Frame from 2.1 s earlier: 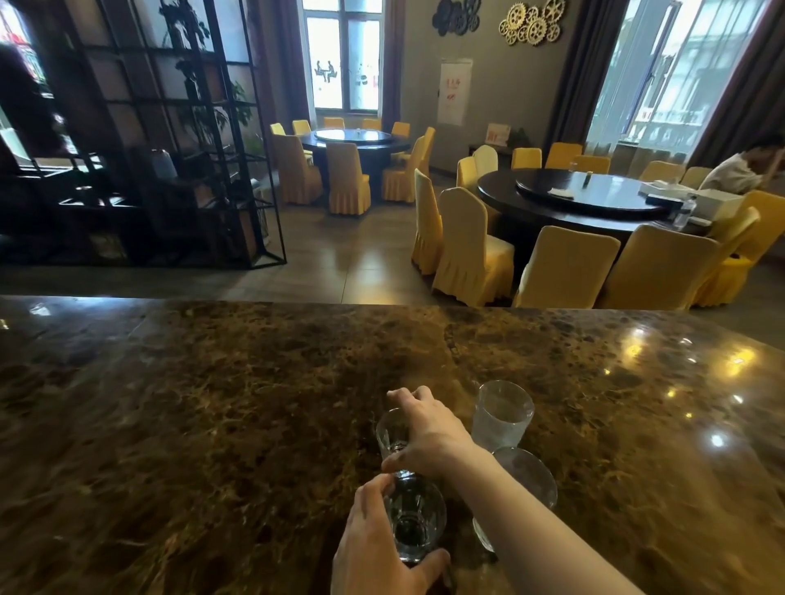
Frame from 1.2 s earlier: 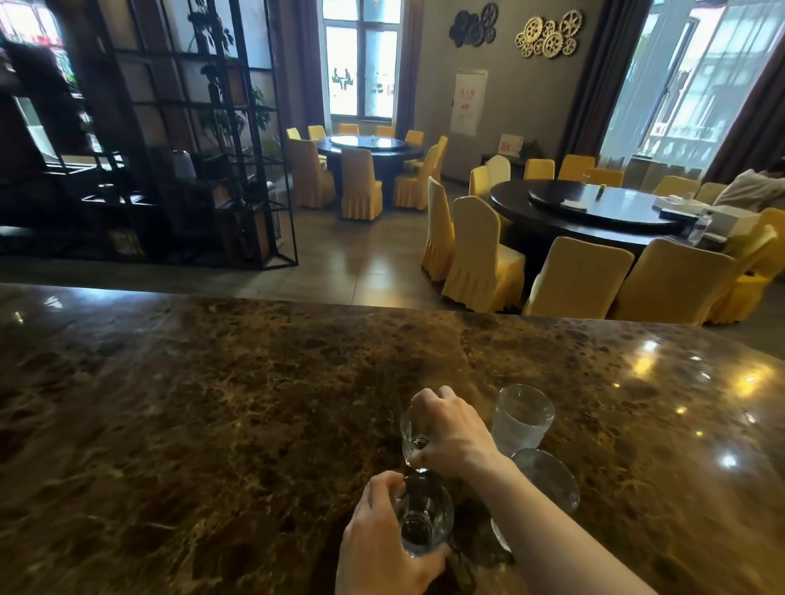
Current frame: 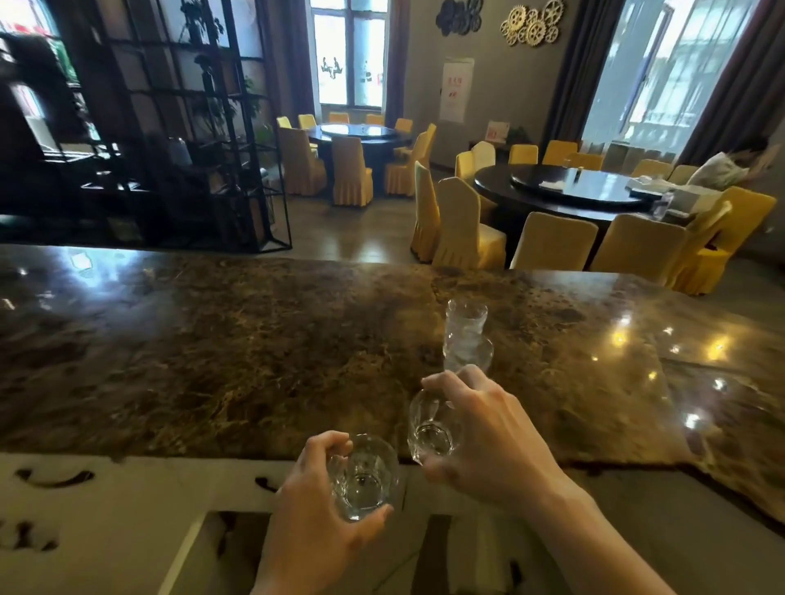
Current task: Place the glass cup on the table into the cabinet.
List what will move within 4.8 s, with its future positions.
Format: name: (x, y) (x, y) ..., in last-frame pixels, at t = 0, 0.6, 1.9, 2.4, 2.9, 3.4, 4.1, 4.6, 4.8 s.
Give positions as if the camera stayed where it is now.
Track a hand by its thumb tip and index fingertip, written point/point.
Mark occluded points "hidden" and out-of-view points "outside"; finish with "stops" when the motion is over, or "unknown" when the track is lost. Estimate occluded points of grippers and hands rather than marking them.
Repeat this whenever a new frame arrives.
short clear glass: (363, 476) outside (337, 554) (355, 505) (363, 505) stops
short clear glass: (434, 427) (438, 573) (368, 561) (360, 558) (360, 557) (359, 558) (352, 553) stops
left hand: (398, 523)/(354, 442) outside/(338, 573) (347, 572)/(330, 543) (363, 522)/(348, 500) (370, 523)/(356, 499) (370, 526)/(357, 503) (339, 517)/(335, 500) stops
right hand: (416, 457)/(418, 373) outside/(416, 524) (361, 580)/(362, 543) (355, 573)/(358, 536) (356, 563)/(360, 534) (356, 567)/(357, 534) (346, 568)/(353, 535) (344, 562)/(355, 532) (344, 561)/(354, 535)

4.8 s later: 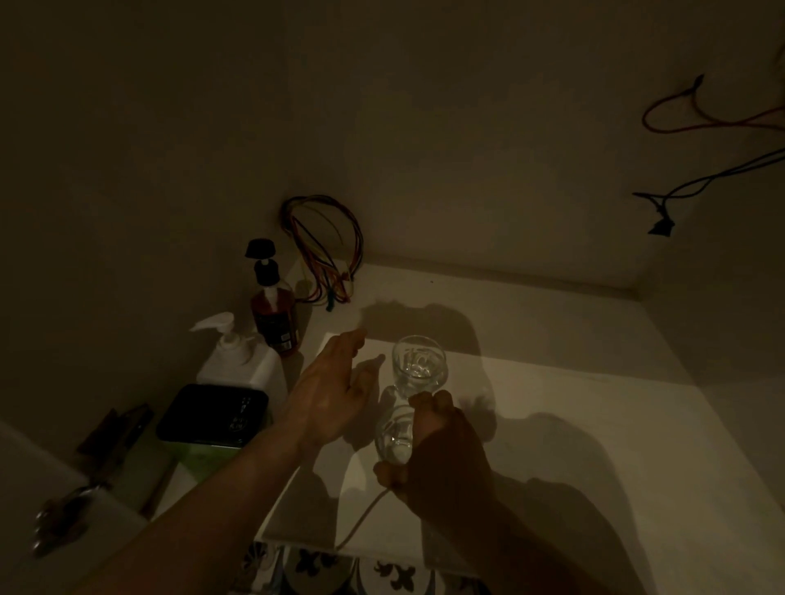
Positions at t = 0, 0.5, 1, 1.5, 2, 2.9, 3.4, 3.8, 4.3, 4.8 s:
short clear glass: (396, 436) (394, 435) (416, 439) stops
left hand: (368, 362)/(362, 325) (369, 364)/(365, 326) (390, 364)/(377, 322) (452, 371)/(420, 322) (764, 386)/(511, 355) unknown
right hand: (376, 458)/(407, 399) (360, 460)/(405, 392) (382, 466)/(437, 401) (473, 449)/(499, 416) unknown

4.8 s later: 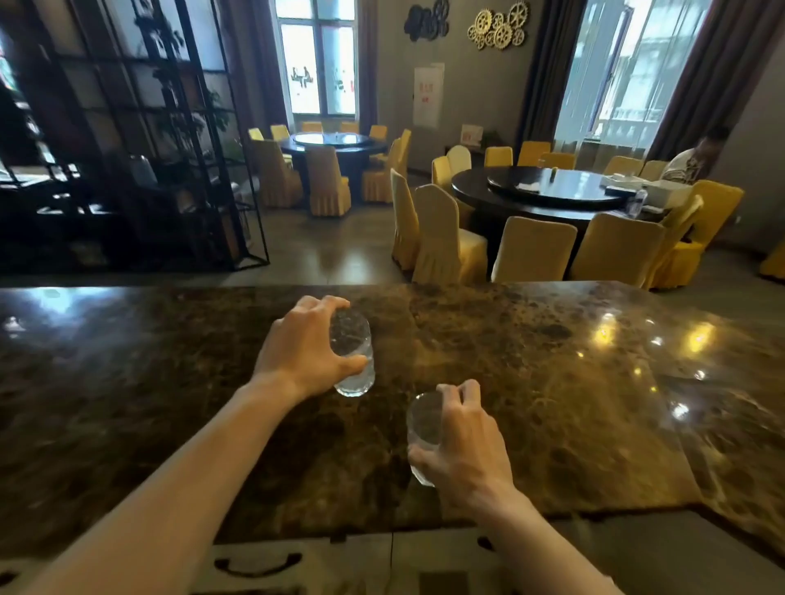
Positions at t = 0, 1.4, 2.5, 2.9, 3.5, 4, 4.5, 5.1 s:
tall textured glass: (352, 352) outside (382, 577) (383, 549) (379, 544) (380, 547) (375, 558) (375, 558)
tall textured glass: (426, 436) outside outside outside (386, 594) outside outside (369, 593)
left hand: (370, 361)/(347, 301) outside (388, 592)/(381, 556) (390, 559)/(382, 527) (386, 551)/(379, 520) (388, 558)/(379, 518) (366, 561)/(357, 534) (362, 561)/(356, 537)
right hand: (405, 446)/(434, 391) outside outside outside/(394, 581) outside/(389, 575) outside/(383, 574) outside/(371, 577) outside/(369, 577)

